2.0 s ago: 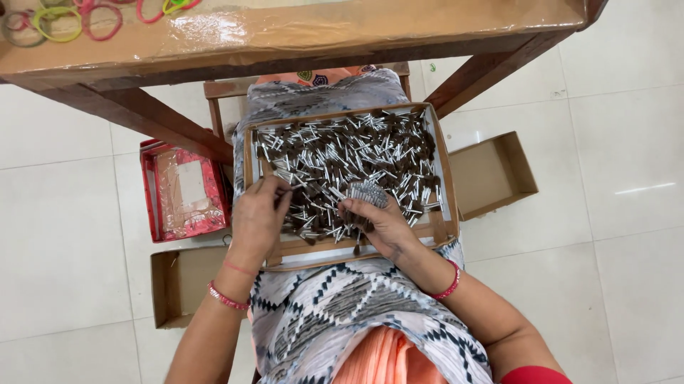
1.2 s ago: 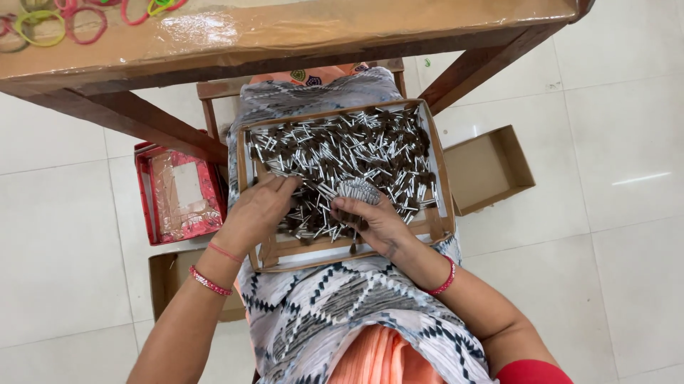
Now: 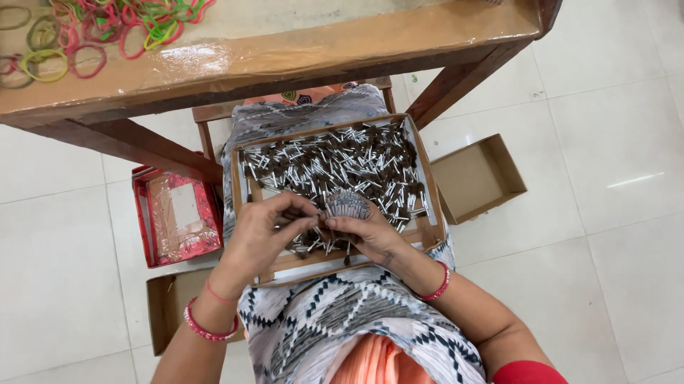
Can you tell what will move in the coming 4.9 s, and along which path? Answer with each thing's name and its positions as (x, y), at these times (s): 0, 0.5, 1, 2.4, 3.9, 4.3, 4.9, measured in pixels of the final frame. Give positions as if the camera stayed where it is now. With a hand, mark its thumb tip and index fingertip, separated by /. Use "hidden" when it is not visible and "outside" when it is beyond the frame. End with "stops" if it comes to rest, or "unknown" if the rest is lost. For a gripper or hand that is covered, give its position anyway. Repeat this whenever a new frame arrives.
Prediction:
left hand: (311, 222)/(311, 212) (347, 252)/(349, 189) (272, 206)/(271, 198) (333, 237)/(318, 193) (294, 226)/(293, 211) (288, 237)/(286, 225) (300, 226)/(297, 216)

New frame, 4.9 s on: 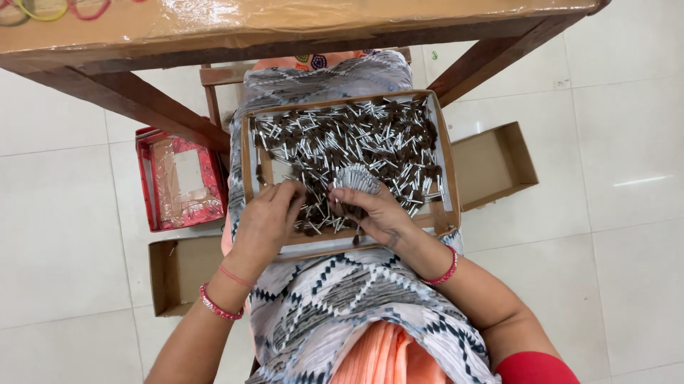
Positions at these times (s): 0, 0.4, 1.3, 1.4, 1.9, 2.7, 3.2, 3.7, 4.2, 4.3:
bundle of brown brush heads with silver ferrules: (354, 187) (355, 189) (349, 190) (352, 188) (351, 187) (355, 187) (349, 188) (348, 204) (357, 192) (357, 187)
left hand: (308, 205)/(306, 194) (300, 200)/(300, 179) (320, 215)/(320, 187) (313, 216)/(309, 197) (308, 201)/(302, 193) (348, 225)/(356, 164) (353, 220)/(351, 158) (350, 232)/(368, 191) (264, 170)/(262, 158) (265, 169)/(263, 155)
right hand: (341, 194)/(336, 187) (344, 195)/(341, 183) (331, 204)/(334, 182) (335, 200)/(337, 178) (334, 198)/(339, 178) (339, 199)/(336, 178) (337, 202)/(333, 180) (335, 215)/(327, 184) (343, 199)/(340, 189) (346, 194)/(345, 184)

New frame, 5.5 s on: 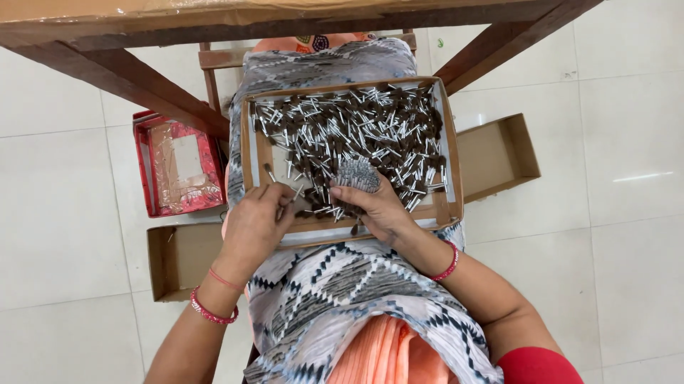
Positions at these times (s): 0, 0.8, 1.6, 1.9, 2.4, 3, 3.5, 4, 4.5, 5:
bundle of brown brush heads with silver ferrules: (356, 181) (360, 182) (359, 179) (358, 192) (362, 209) (355, 190) (350, 186) (367, 174) stops
left hand: (290, 205)/(287, 195) (327, 199)/(319, 190) (356, 219)/(343, 164) (366, 233)/(369, 157) (362, 238)/(378, 198) (283, 130)/(292, 108) (306, 151)/(303, 125) (356, 210)/(360, 198) (342, 183)/(342, 174) (353, 201)/(357, 189)
right hand: (343, 189)/(344, 170) (347, 192)/(352, 172) (353, 187)/(351, 170) (341, 207)/(338, 182) (343, 222)/(334, 196) (342, 202)/(338, 195) (344, 189)/(338, 186) (363, 176)/(355, 174) (357, 188)/(362, 165) (362, 184)/(356, 171)

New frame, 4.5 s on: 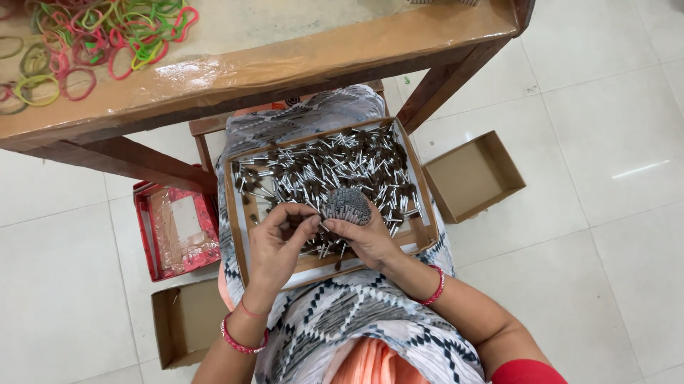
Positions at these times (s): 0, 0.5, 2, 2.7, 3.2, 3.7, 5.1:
bundle of brown brush heads with silver ferrules: (346, 209) (345, 210) (339, 225) (343, 222) (344, 212) (356, 204) (348, 236)
left hand: (314, 221)/(314, 213) (324, 236)/(324, 225) (320, 218)/(315, 189) (251, 188)/(257, 177) (328, 258)/(337, 241) (332, 231)/(319, 208) (349, 262)/(359, 222)
right hand: (331, 224)/(334, 202) (337, 219)/(331, 208) (332, 244)/(329, 226) (333, 230)/(331, 220) (336, 218)/(328, 217) (350, 211)/(340, 208) (331, 243)/(323, 222)

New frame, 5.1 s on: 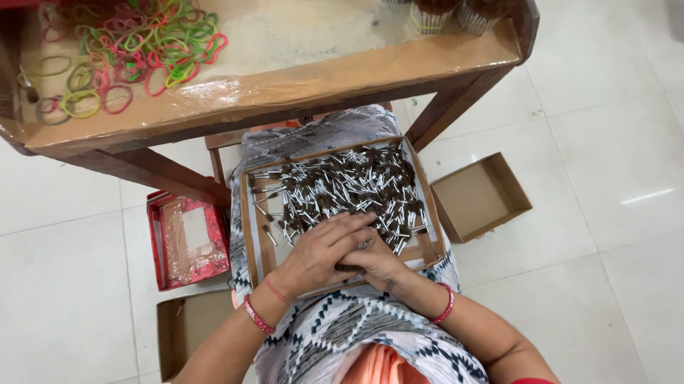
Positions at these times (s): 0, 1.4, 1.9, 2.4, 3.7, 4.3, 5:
bundle of brown brush heads with silver ferrules: (357, 247) (360, 183) (359, 155) (326, 147) (356, 176) (362, 167) (356, 193)
rubber band: hidden (152, 47) (145, 15) (298, 139) (334, 175) (361, 188) (358, 205)
left hand: (358, 272)/(368, 233) (153, 42)/(150, 35) (155, 8)/(153, 2) (278, 146)/(283, 139) (360, 209)/(322, 157) (328, 186)/(331, 159) (357, 224)/(373, 172)
right hand: (339, 254)/(332, 234) (347, 198)/(347, 177) (341, 172)/(342, 147) (299, 169)/(306, 129) (335, 188)/(351, 156) (338, 194)/(345, 159) (332, 218)/(334, 170)

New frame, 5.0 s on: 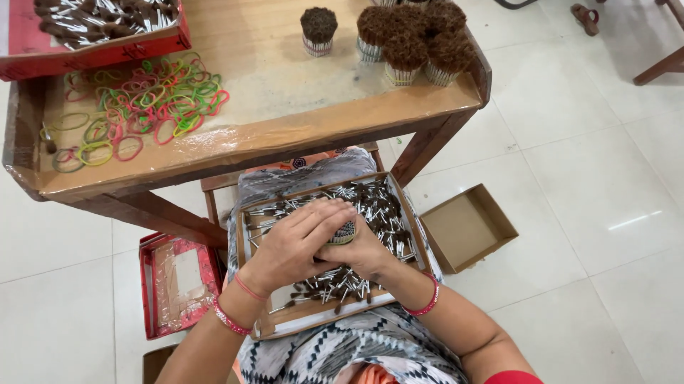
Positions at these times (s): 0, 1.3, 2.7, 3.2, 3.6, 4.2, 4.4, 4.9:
bundle of brown brush heads with silver ferrules: (340, 228) (298, 228) (289, 99) (291, 92) (293, 93) (291, 92) (297, 88) (306, 86)
rubber band: (342, 239) (295, 214) hidden hidden hidden hidden hidden hidden
left hand: (341, 257)/(352, 209) (304, 224)/(306, 209) (293, 122)/(287, 68) (269, 104)/(263, 93) (274, 95)/(266, 87) (281, 94)/(276, 82) (282, 118)/(264, 86) (298, 112)/(280, 95)
right hand: (319, 253)/(319, 207) (311, 265)/(323, 214) (302, 123)/(307, 87) (285, 124)/(281, 60) (284, 117)/(280, 70) (284, 111)/(281, 70) (285, 107)/(287, 69) (294, 85)/(304, 64)

